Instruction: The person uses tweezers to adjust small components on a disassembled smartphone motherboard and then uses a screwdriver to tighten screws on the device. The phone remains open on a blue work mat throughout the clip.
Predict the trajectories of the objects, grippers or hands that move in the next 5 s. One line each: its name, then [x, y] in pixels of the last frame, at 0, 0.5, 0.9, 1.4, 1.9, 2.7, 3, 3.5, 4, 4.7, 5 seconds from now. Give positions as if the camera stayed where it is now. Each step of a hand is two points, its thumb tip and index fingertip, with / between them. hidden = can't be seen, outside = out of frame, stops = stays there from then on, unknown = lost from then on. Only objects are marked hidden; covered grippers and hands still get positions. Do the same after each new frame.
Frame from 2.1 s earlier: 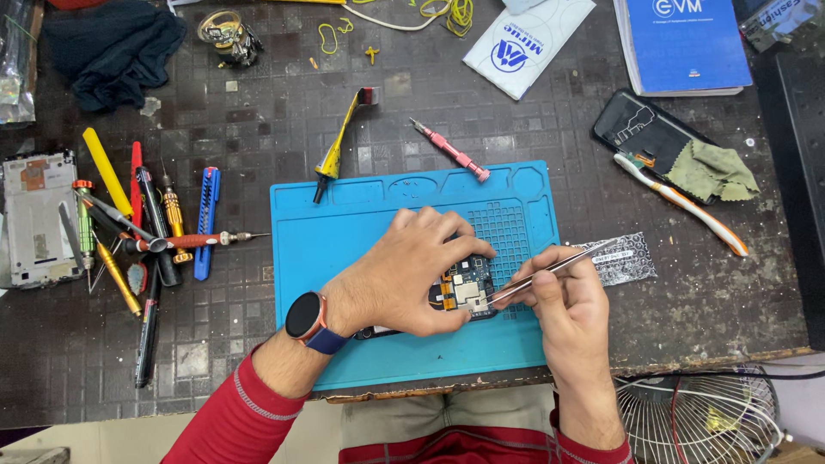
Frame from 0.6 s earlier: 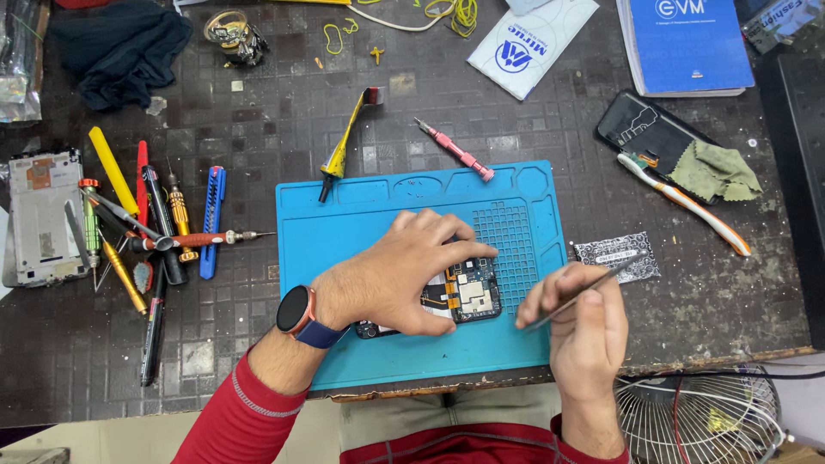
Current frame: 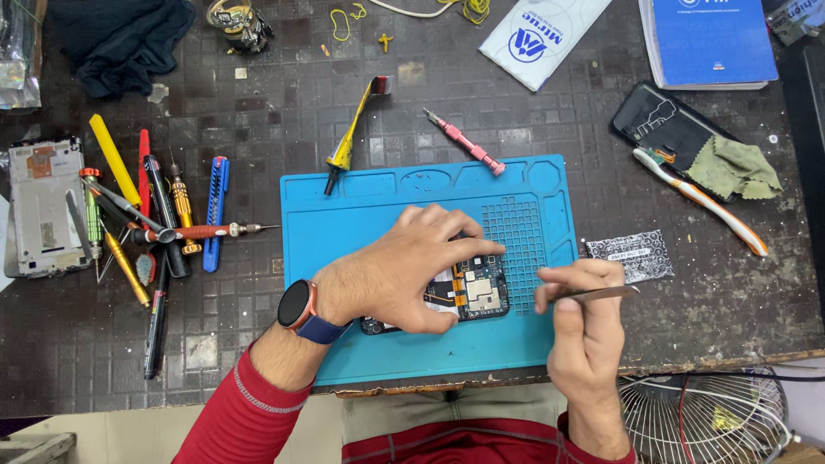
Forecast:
metal tweezers: [593, 294] [568, 302] [537, 306] [533, 309] [539, 312] [540, 302] [567, 290] [487, 340] [473, 353] [466, 353] [466, 346]
right hand: [560, 292]/[545, 273] [528, 310]/[535, 281] [510, 319]/[513, 291] [506, 319]/[510, 302] [507, 319]/[512, 309] [515, 310]/[524, 296] [545, 299]/[545, 285] [484, 332]/[481, 307] [479, 342]/[473, 308] stops

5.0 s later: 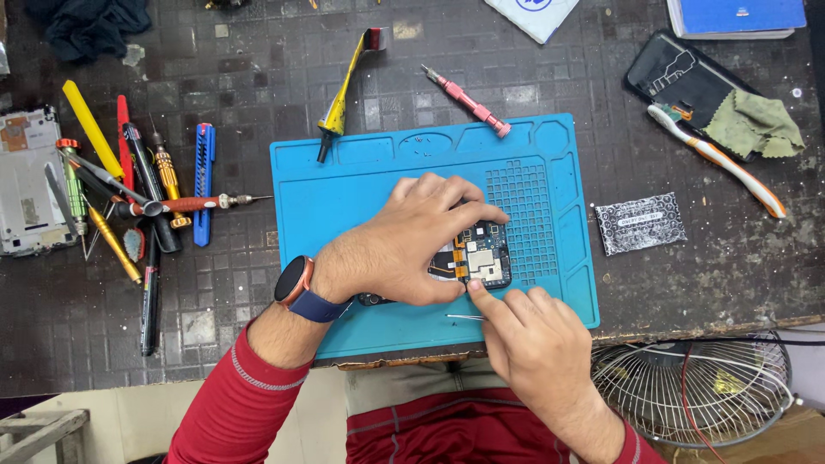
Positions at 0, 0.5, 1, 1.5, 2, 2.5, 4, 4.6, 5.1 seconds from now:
metal tweezers: [472, 317] [484, 312] [488, 317] [468, 317] [485, 328] [484, 320] [455, 327] [439, 333] [411, 340]
left hand: [460, 292]/[504, 220] [457, 290]/[499, 218] [457, 292]/[497, 217] [460, 295]/[500, 218] [458, 295]/[501, 217] [457, 298]/[502, 218] [443, 293]/[502, 221] [442, 283]/[499, 228] [441, 281]/[496, 232]
right hand: [490, 316]/[474, 279] [491, 303]/[476, 277] [495, 305]/[484, 281] [487, 311]/[473, 281] [500, 309]/[486, 282] [503, 307]/[491, 279] [477, 315]/[448, 286] [471, 326]/[434, 292] [449, 338]/[407, 298]

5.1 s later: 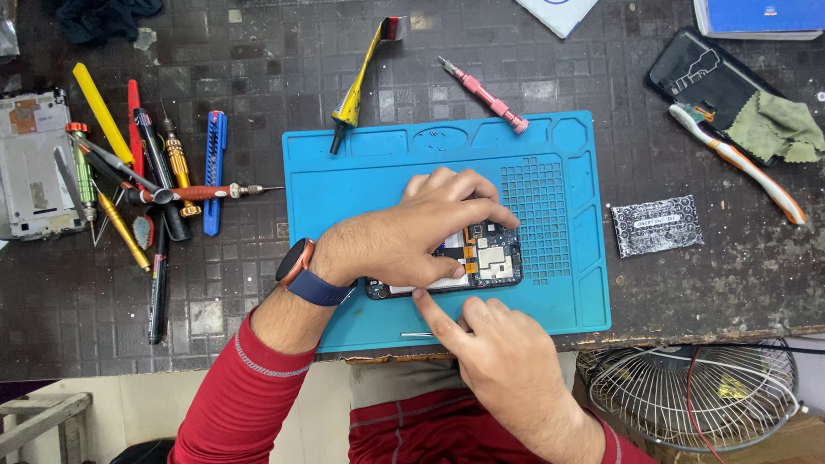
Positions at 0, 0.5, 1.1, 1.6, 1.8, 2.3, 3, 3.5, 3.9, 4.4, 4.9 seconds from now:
metal tweezers: [423, 335] [394, 337] [467, 334] [587, 303] [578, 294] [574, 292] [570, 283] [566, 294] [563, 290] [563, 299] [559, 300]
right hand: [460, 334]/[420, 292] [438, 344]/[394, 295] [488, 354]/[470, 311] [546, 304]/[558, 285] [533, 295]/[549, 280] [531, 290]/[547, 277] [525, 281]/[544, 274] [521, 289]/[543, 280] [517, 285]/[537, 278] [516, 287]/[539, 284] [512, 289]/[534, 284]

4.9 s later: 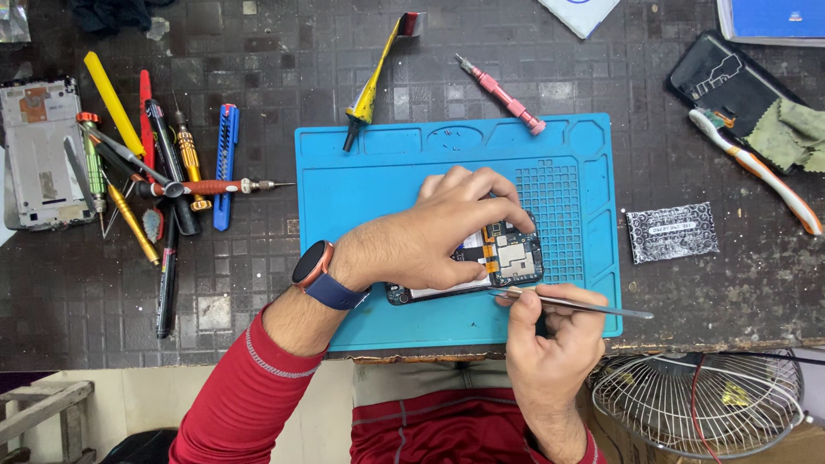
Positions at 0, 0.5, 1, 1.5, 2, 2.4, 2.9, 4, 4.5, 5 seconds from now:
metal tweezers: [572, 304] [568, 308] [566, 309] [563, 307] [557, 308] [556, 306] [555, 307] [550, 304] [552, 310] [554, 312]
right hand: [524, 292]/[547, 287] [518, 294]/[541, 290] [518, 295]/[541, 291] [515, 295]/[536, 290] [510, 297]/[530, 291] [509, 296]/[529, 290] [510, 297]/[529, 288] [502, 293]/[525, 288] [503, 295]/[526, 292] [506, 294]/[529, 293]

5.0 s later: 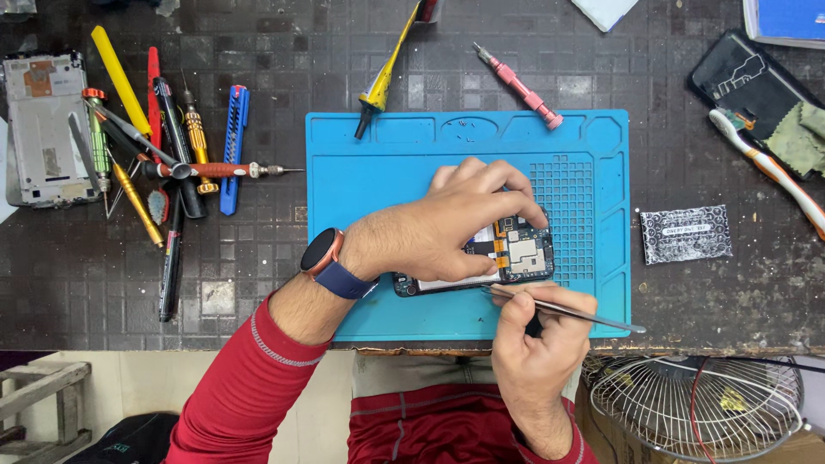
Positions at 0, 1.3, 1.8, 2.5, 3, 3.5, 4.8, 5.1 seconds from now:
metal tweezers: [563, 309] [561, 311] [558, 309] [556, 308] [553, 308] [548, 307] [543, 301] [545, 298]
right hand: [515, 289]/[539, 290] [510, 293]/[533, 289] [508, 290]/[531, 288] [507, 291]/[529, 288] [503, 293]/[524, 288] [500, 293]/[520, 290] [496, 292]/[513, 286] [498, 291]/[515, 283]

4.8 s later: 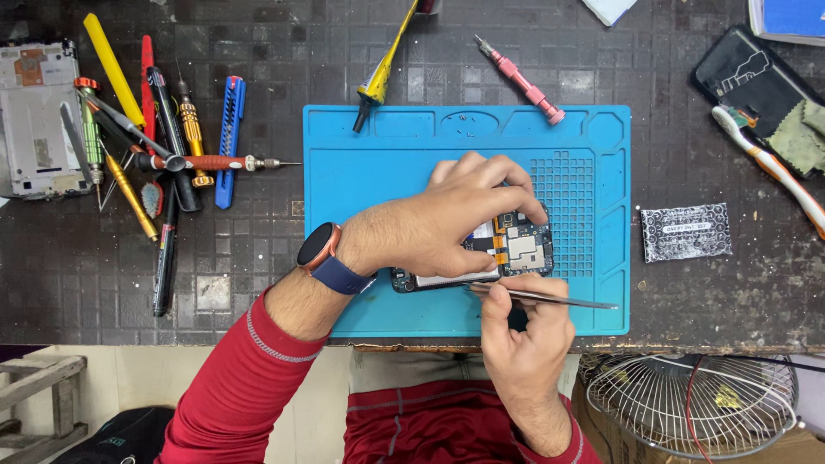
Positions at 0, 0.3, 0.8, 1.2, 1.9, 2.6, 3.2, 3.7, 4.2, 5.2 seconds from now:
metal tweezers: [541, 296] [543, 293] [540, 294] [539, 297] [534, 298] [532, 299] [528, 298] [527, 300] [524, 300] [521, 309]
right hand: [494, 287]/[512, 281] [497, 286]/[514, 278] [492, 287]/[510, 280] [493, 286]/[509, 279] [485, 288]/[500, 282] [486, 288]/[496, 285] [483, 287]/[494, 283] [483, 287]/[494, 283] [480, 287]/[489, 283] [473, 290]/[489, 286]

